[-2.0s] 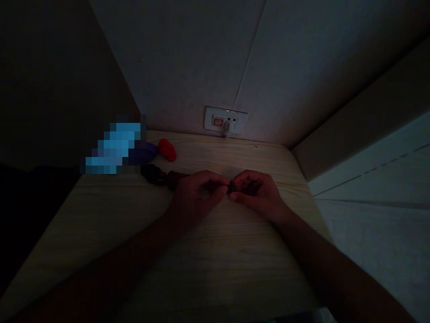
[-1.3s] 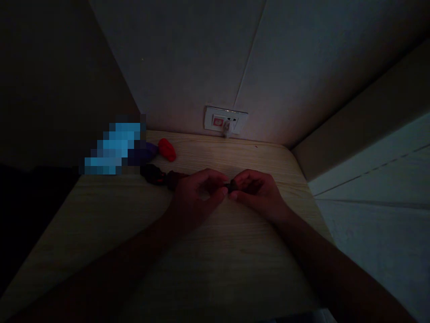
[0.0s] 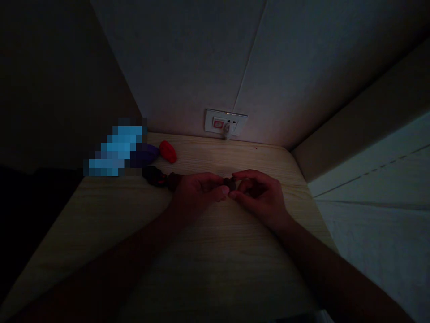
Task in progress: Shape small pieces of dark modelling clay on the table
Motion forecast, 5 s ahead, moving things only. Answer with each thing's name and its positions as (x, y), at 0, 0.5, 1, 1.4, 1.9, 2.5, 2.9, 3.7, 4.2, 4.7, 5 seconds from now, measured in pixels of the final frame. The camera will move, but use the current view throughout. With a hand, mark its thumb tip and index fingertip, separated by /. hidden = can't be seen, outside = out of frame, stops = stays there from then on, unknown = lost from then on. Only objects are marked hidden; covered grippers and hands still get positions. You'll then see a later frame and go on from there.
left hand: (231, 190)/(227, 186) (230, 190)/(228, 185) (229, 189)/(227, 185) (231, 189)/(227, 186) (231, 189)/(227, 185) (230, 186)/(227, 185) (229, 187)/(227, 183) (232, 189)/(226, 176) stops

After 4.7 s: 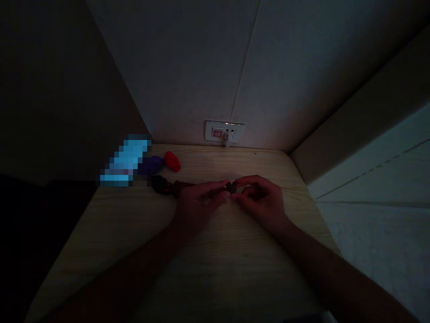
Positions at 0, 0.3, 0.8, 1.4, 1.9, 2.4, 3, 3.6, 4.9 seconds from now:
left hand: (228, 194)/(228, 182) (228, 194)/(227, 180) (228, 193)/(226, 179) (226, 188)/(227, 188) (224, 186)/(225, 192) (231, 193)/(229, 189) stops
right hand: (230, 200)/(236, 184) (230, 199)/(236, 184) (229, 200)/(235, 185) (228, 203)/(232, 188) (228, 203)/(232, 190) (231, 202)/(237, 187) (247, 182)/(233, 184) (236, 193)/(233, 188) (233, 195)/(235, 196)

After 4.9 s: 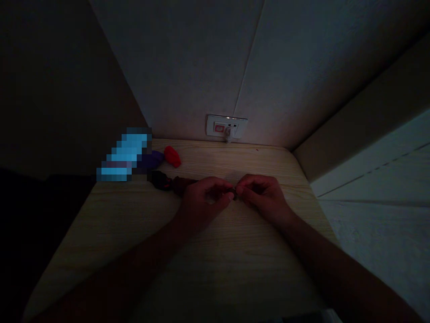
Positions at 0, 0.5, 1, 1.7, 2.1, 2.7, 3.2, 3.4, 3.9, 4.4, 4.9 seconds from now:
small dark clay piece: (234, 193) (234, 192) (233, 192) (230, 187) (231, 187) (231, 187) (232, 190) (231, 190) (232, 190) (230, 184) (230, 186)
left hand: (233, 195)/(232, 188) (233, 193)/(231, 188) (231, 190)/(232, 187) (231, 193)/(231, 184) (231, 194)/(232, 185) (232, 193)/(233, 184) (228, 185)/(231, 182) (228, 185)/(231, 184) (230, 184)/(228, 187) (229, 185)/(221, 187) (232, 190)/(226, 183)
right hand: (235, 191)/(237, 193) (235, 193)/(236, 189) (235, 194)/(234, 188) (235, 189)/(235, 185) (235, 188)/(236, 187) (236, 189)/(236, 186) stops

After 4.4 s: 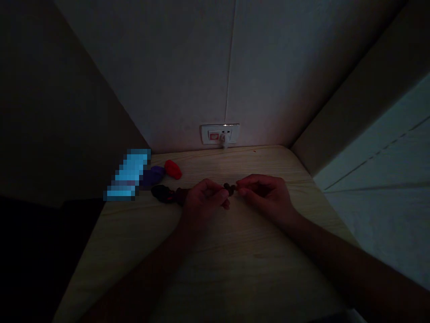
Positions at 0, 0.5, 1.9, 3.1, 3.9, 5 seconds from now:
left hand: (229, 190)/(222, 193) (232, 195)/(227, 189) (235, 199)/(228, 185) (234, 201)/(227, 188) (235, 201)/(231, 193) (234, 198)/(232, 192)
right hand: (236, 192)/(236, 186) (235, 193)/(234, 188) (239, 190)/(236, 183) (236, 198)/(232, 189) (236, 202)/(235, 198) (235, 199)/(233, 194)

